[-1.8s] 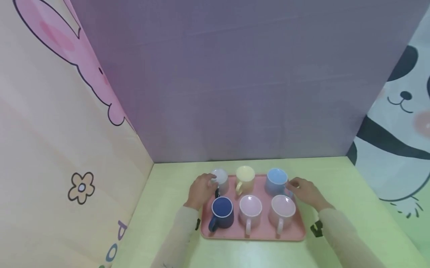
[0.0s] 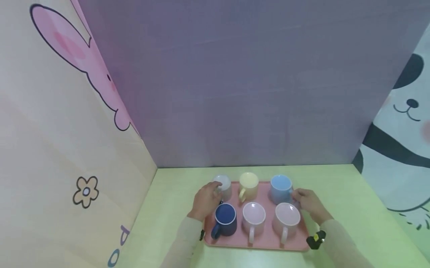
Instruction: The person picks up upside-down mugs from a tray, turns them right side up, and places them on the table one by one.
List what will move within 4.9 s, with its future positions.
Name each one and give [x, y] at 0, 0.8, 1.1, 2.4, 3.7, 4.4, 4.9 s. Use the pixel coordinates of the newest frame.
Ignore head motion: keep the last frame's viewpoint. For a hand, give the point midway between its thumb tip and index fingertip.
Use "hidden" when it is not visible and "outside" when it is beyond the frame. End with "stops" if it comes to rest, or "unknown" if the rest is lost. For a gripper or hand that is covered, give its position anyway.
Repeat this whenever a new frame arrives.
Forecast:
light blue mug: [281, 189] [282, 174] [277, 172] [264, 168] [258, 175] [231, 169] [207, 168]
left hand: [223, 189] [232, 187] [239, 188] [264, 187] [256, 190] [232, 185] [207, 181]
right hand: [292, 195] [295, 184] [289, 180] [282, 186] [269, 192] [279, 190] [288, 192]

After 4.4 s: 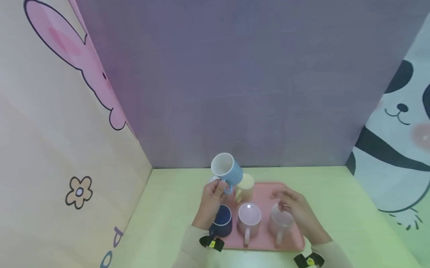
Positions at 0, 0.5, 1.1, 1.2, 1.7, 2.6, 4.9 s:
light blue mug: [227, 170] [204, 169] [190, 176] [189, 178] stops
left hand: [228, 185] [204, 181] [190, 185] [189, 186] stops
right hand: [275, 191] [284, 193] [292, 200] [292, 201] [289, 207] [279, 196] unknown

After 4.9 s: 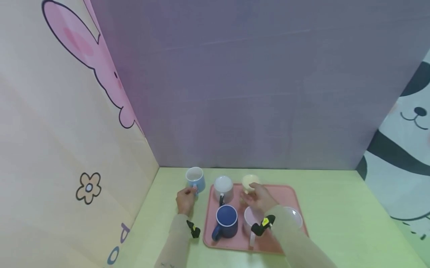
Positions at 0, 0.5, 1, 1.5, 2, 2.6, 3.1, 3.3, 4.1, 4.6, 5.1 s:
pale yellow mug: [251, 184] [254, 184] [255, 184] [256, 185] [259, 176] [258, 167] [253, 165] [251, 165] [245, 167] [238, 168] [223, 170]
left hand: [197, 189] [196, 189] [196, 189] [196, 189] [193, 186] [209, 181] [243, 181] [248, 181] [244, 182] [239, 181] [223, 182]

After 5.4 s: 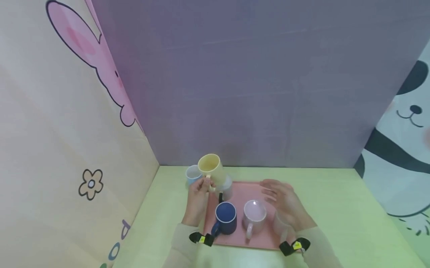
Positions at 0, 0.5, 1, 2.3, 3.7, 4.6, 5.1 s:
pale yellow mug: [212, 170] [198, 177] [194, 183] [192, 201] stops
pink mug: [282, 223] [282, 223] [282, 223] [282, 223] [282, 223] [284, 218] [286, 211]
left hand: [212, 181] [200, 186] [195, 190] [190, 211] [192, 214] [193, 214] [188, 211]
right hand: [266, 182] [272, 184] [276, 185] [291, 195] [279, 232] [290, 227] [294, 221]

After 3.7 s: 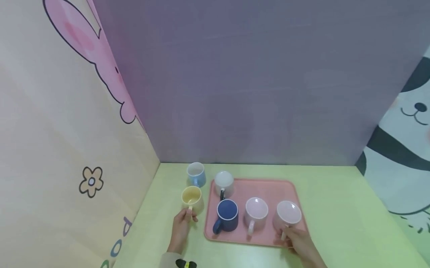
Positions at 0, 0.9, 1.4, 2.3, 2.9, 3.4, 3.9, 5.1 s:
pink mug: [287, 217] [289, 215] [289, 209] [287, 192] [279, 182] [276, 177] [276, 174] [270, 175]
left hand: [194, 212] [194, 211] [189, 208] [212, 196] [227, 189] [237, 189] [245, 189] [259, 189]
right hand: [281, 229] [291, 225] [295, 219] [297, 201] [294, 189] [293, 186] [291, 185] [284, 188]

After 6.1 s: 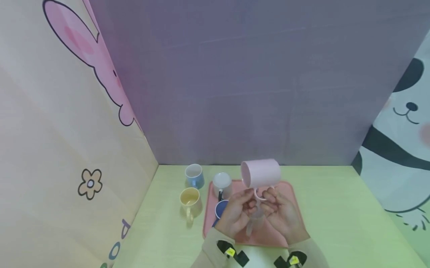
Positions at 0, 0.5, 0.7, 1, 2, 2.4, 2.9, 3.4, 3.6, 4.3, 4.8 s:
pink mug: [261, 173] [260, 175] [259, 176] [259, 177] [221, 171] [200, 171] [180, 171] [171, 174] [171, 176] [175, 184] [177, 185]
left hand: [255, 191] [257, 192] [257, 193] [256, 194] [220, 187] [195, 185] [175, 184] [169, 184] [169, 186] [175, 191] [178, 194]
right hand: [276, 191] [273, 193] [272, 193] [268, 192] [278, 195] [281, 198] [285, 201] [285, 204] [285, 204] stops

